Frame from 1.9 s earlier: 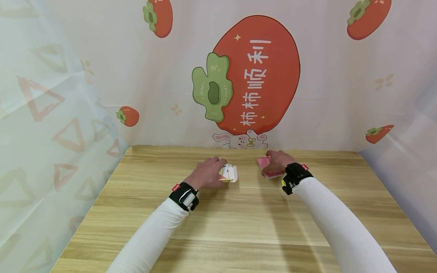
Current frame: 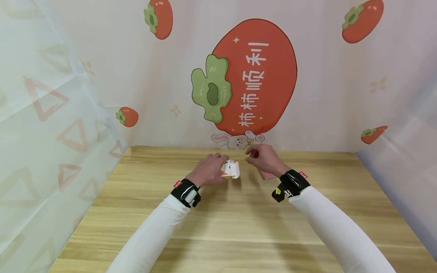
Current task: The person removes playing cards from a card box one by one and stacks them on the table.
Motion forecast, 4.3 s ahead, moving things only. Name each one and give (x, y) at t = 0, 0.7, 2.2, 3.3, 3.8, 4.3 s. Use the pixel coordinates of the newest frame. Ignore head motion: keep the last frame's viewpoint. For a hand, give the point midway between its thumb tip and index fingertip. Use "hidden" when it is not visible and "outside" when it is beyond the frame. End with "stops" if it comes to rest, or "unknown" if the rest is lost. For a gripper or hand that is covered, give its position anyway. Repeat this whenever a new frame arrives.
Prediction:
left hand: (224, 171) (233, 171) (231, 169) (230, 171) (228, 172) (227, 173)
right hand: (244, 159) (238, 172) (249, 170) (237, 174) (242, 174) (246, 171)

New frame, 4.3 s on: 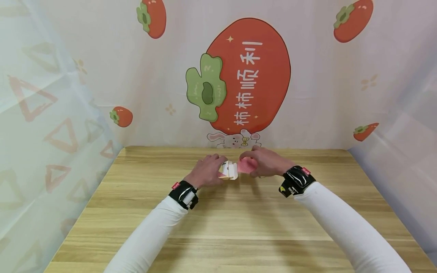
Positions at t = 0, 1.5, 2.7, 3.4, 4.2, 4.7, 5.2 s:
pink-backed playing card: (247, 166) (258, 161) (258, 161) (257, 161) (262, 167) stops
right hand: (242, 170) (255, 162) (255, 160) (255, 161) (246, 157) (231, 167) (230, 170)

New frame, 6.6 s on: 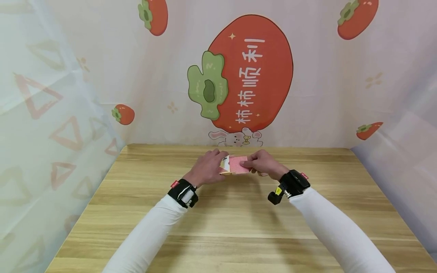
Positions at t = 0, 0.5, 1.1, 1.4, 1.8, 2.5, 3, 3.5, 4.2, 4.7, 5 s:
pink-backed playing card: (239, 165) (240, 166) (238, 167) (240, 167) (249, 164) (256, 158) stops
right hand: (241, 167) (236, 166) (232, 171) (238, 172) (245, 168) (252, 160) (256, 160) stops

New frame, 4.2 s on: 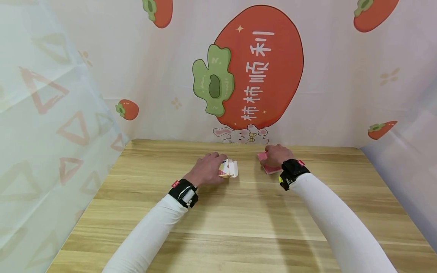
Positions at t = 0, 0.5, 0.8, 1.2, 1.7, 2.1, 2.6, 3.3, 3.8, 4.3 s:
pink-backed playing card: (264, 158) (265, 158) (264, 158) (264, 158) (263, 158) (263, 158) (263, 158) (263, 157) (263, 158) (275, 163)

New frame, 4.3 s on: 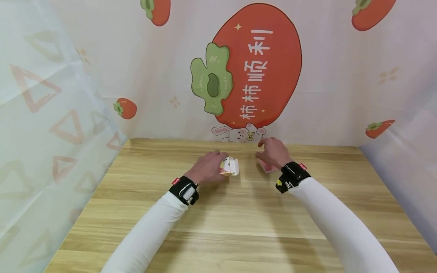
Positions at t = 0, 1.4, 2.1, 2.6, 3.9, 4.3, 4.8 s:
pink-backed playing card: hidden hidden (245, 161) (244, 164) (254, 165) (260, 156) (265, 155)
left hand: (224, 168) (232, 163) (231, 163) (227, 164) (224, 168) stops
right hand: (255, 152) (237, 166) (245, 165) (244, 159) (247, 168) (255, 159) (259, 154)

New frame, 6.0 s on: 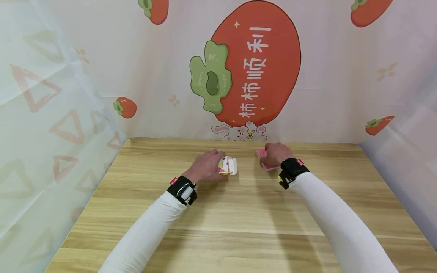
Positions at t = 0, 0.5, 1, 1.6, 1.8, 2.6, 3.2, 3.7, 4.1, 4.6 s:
playing card box: (226, 166) (226, 166) (226, 166) (228, 163) (231, 159) (239, 155) (237, 156) (230, 156) stops
pink-backed playing card: (264, 155) (264, 155) (264, 156) (268, 165) (268, 165) hidden hidden hidden hidden hidden
left hand: (222, 168) (222, 168) (222, 168) (223, 165) (226, 160) (239, 156) (238, 156) (231, 157) (228, 158) (229, 160)
right hand: (261, 155) (261, 156) (261, 156) (256, 149) (247, 149) (244, 157) (245, 158) (249, 157) (246, 153) (236, 164)

